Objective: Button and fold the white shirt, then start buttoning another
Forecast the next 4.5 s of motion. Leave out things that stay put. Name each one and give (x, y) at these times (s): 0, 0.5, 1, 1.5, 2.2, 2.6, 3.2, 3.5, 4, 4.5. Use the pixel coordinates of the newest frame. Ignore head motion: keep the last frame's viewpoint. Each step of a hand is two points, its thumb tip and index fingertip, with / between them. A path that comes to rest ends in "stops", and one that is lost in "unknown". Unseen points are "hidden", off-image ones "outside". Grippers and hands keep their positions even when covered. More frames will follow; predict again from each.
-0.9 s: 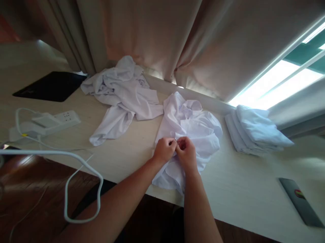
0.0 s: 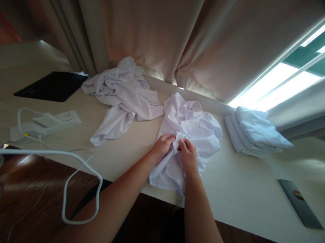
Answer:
right hand: (182, 140)/(179, 148) (182, 141)/(180, 148) (182, 141)/(180, 148) (183, 141)/(182, 148) (182, 140)/(181, 149) (184, 139)/(182, 148) (206, 144)/(210, 140) (196, 144)/(197, 140) (193, 139)/(188, 136) (201, 143)/(207, 139)

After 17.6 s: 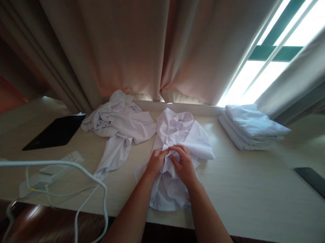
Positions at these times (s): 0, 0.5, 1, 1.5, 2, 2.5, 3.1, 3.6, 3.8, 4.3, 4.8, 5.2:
left hand: (170, 150)/(174, 150) (176, 153)/(178, 153) (178, 156)/(179, 156) (177, 155)/(179, 156) (181, 157)/(180, 158) (181, 156)/(179, 157) (179, 154)/(181, 153) (179, 155)/(182, 154) (179, 155)/(182, 156) (180, 155)/(183, 157) stops
right hand: (172, 156)/(169, 149) (178, 156)/(178, 153) (177, 162)/(179, 156) (181, 161)/(182, 160) (181, 161)/(182, 157) (182, 159)/(180, 156) (184, 158)/(182, 157) (184, 157)/(183, 157) (184, 157)/(184, 157) (185, 156)/(186, 156) (186, 156)/(187, 156) (186, 157)/(184, 154)

